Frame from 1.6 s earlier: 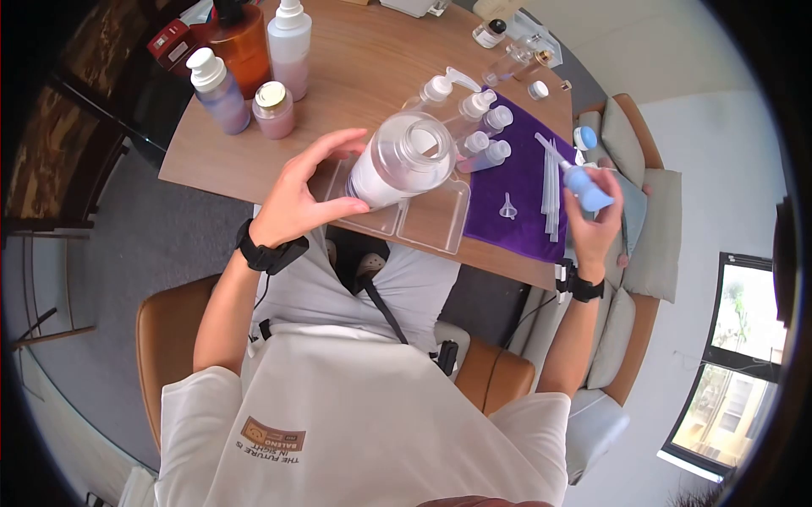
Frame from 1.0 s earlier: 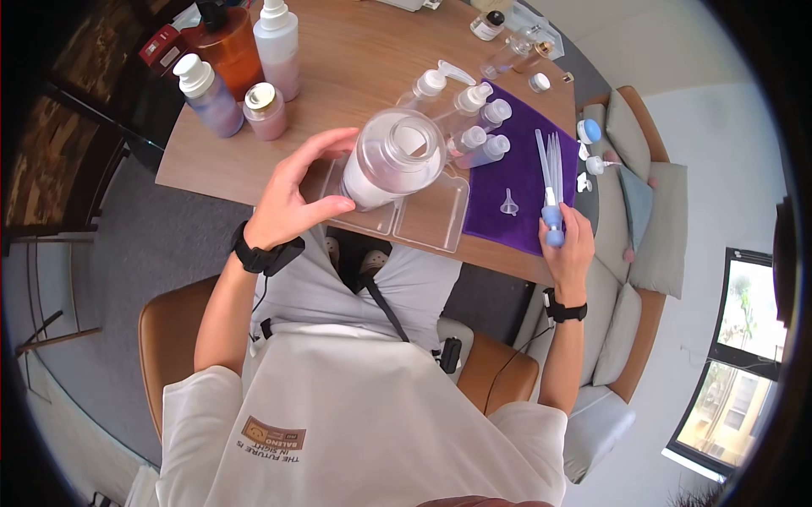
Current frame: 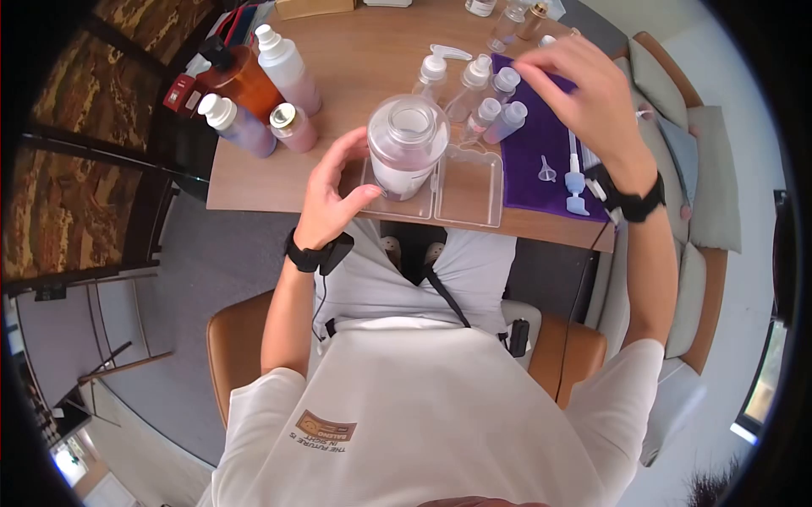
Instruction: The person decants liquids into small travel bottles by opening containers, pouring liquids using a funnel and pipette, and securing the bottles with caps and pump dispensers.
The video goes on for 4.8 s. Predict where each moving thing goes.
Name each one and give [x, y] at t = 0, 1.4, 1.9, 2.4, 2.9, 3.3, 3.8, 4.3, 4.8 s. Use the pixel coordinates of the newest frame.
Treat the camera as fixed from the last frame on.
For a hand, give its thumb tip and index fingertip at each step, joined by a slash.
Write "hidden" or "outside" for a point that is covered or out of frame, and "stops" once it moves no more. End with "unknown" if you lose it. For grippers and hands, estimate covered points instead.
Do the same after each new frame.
small clear travel bottle: [429, 89] [371, 76] [312, 107] [323, 122] [328, 117] [328, 114] stops
small translucent white pump head with tube: [434, 67] [384, 13] [306, 34] [320, 46] [326, 39] [323, 34] [327, 31] [318, 28] outside
left hand: [382, 191]/[366, 130] [356, 95]/[337, 47] [345, 109]/[324, 74] [358, 134]/[334, 93] [358, 131]/[340, 93] [355, 123]/[341, 89] [356, 122]/[344, 93] [354, 130]/[351, 93] [362, 136]/[353, 89]
right hand: [526, 75]/[530, 57] [389, 29]/outside [339, 38]/outside [318, 85]/outside [324, 75]/outside [323, 67]/outside [321, 60]/outside [340, 45]/outside outside

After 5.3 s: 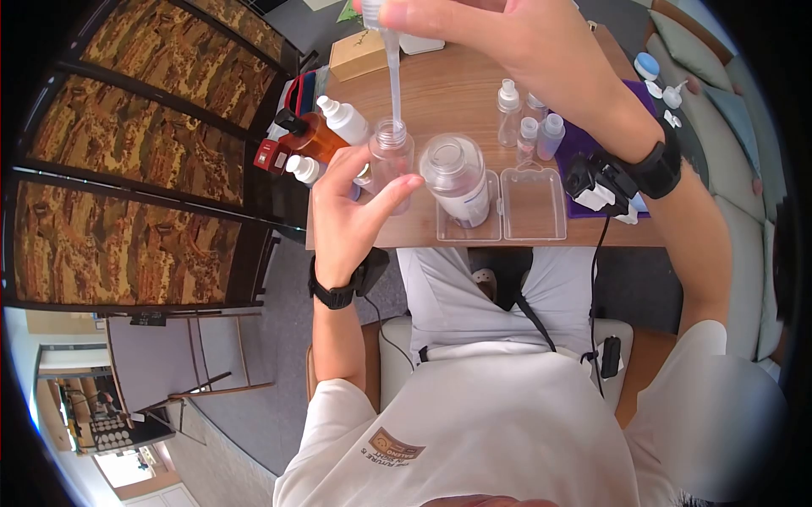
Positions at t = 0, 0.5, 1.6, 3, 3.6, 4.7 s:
small clear travel bottle: [392, 161] [393, 162] [383, 153] [381, 150] [384, 146] [390, 142]
small translucent white pump head with tube: [379, 11] [479, 5] [540, 21] [533, 26] stops
left hand: [416, 184]/[394, 146] [419, 188]/[393, 146] [393, 180]/[388, 127] [371, 170]/[386, 120] [369, 167]/[389, 118] [373, 157]/[405, 111]
right hand: [396, 3]/outside outside [553, 20]/[522, 4] [548, 24]/[518, 4] stops

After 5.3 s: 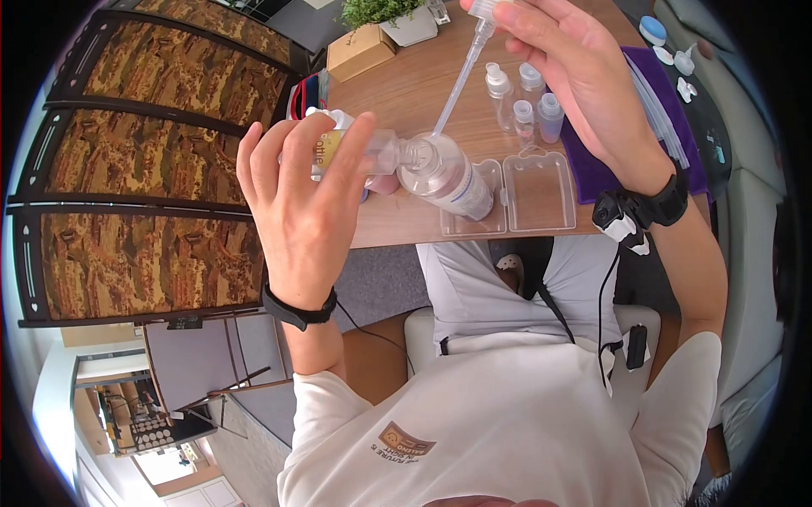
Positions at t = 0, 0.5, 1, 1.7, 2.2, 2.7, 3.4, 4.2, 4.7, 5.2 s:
small clear travel bottle: [362, 153] [366, 154] [359, 164] [338, 146] [318, 168] [329, 187] [333, 176] [343, 169] stops
small translucent white pump head with tube: [488, 6] [479, 15] [443, 10] [289, 72] [298, 130] [324, 145] [315, 135] [331, 122] [317, 134] [321, 130]
left hand: [350, 169]/[367, 123] [361, 175]/[358, 128] [384, 182]/[356, 133] [369, 165]/[341, 129] [355, 173]/[339, 135] [364, 198]/[340, 155] [357, 181]/[360, 157] [368, 176]/[367, 153] [370, 173]/[365, 148] [363, 171]/[364, 141]
right hand: [504, 3]/outside [498, 14]/outside [449, 10]/outside [300, 81]/[293, 12] [311, 154]/[272, 38] [347, 155]/[323, 119] [324, 136]/[288, 92] [335, 131]/[295, 67] [331, 141]/[290, 95] [326, 131]/[292, 78]

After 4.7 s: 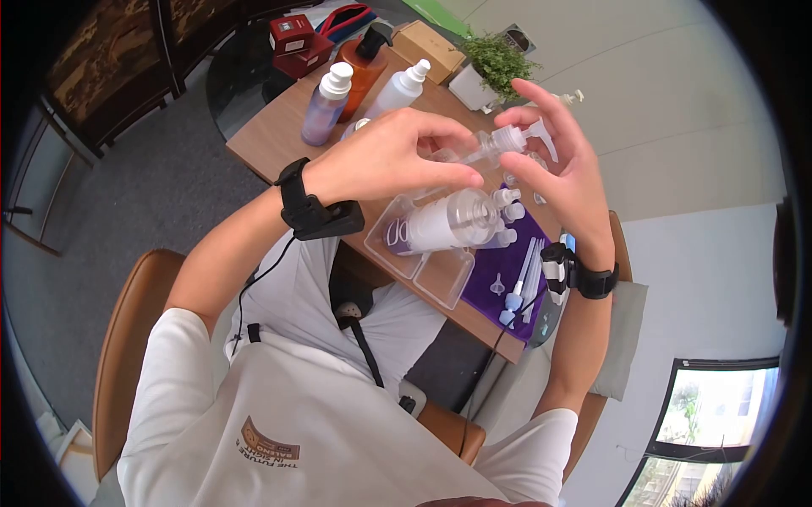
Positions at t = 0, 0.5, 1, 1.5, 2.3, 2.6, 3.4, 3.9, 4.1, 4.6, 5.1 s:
small clear travel bottle: [457, 157] [457, 156] [456, 155] [455, 152] [490, 134] [500, 167] [466, 195] [466, 200] [468, 192] stops
small translucent white pump head with tube: [507, 139] [505, 137] [504, 135] [501, 137] [544, 126] [530, 151] [488, 172] [487, 177] stops
left hand: [468, 187]/[458, 157] [474, 184]/[463, 153] [470, 184]/[459, 150] [470, 184]/[459, 149] [454, 160]/[461, 102] [386, 201]/[400, 165] [357, 207]/[369, 196] [369, 207]/[379, 198] [369, 206]/[380, 198] [376, 194]/[385, 186] [378, 197]/[384, 191]
right hand: [502, 153]/[511, 87] [509, 146]/[523, 84] [502, 147]/[523, 79] [507, 149]/[521, 83] [538, 131]/[548, 90] [525, 154]/[530, 139] [486, 181]/[493, 166] [483, 183]/[491, 168] [507, 177]/[514, 167] [539, 293]/[542, 283] [525, 307]/[519, 290]

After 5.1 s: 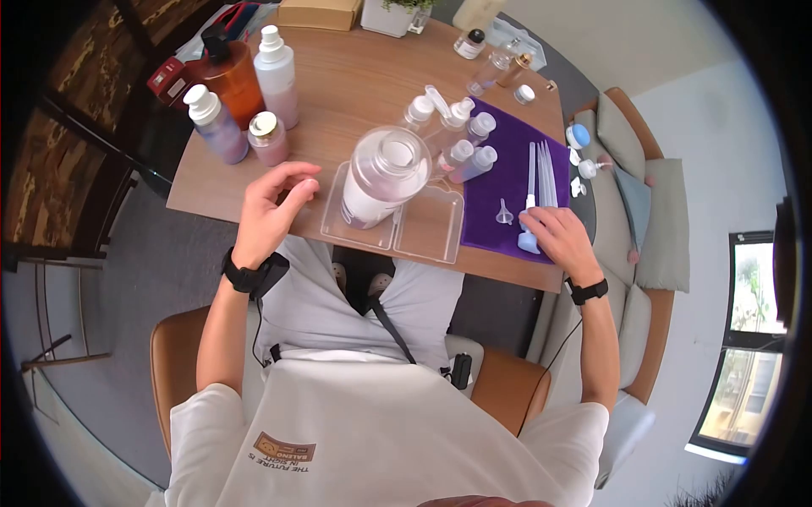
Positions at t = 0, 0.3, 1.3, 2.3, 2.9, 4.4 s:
blue pump dispenser with long tube: [529, 226] [585, 179] [707, 114] [408, 142] [404, 145] [435, 168]
left hand: [309, 184]/[316, 173] [309, 184]/[314, 173] [313, 188]/[315, 175] [311, 185]/[316, 173] [393, 210]/[371, 90] [402, 197]/[381, 81]
right hand: [543, 231]/[528, 214] [578, 187]/[594, 169] [710, 130]/[691, 72] [404, 180]/[407, 120] [411, 169]/[397, 65] [468, 203]/[437, 115]

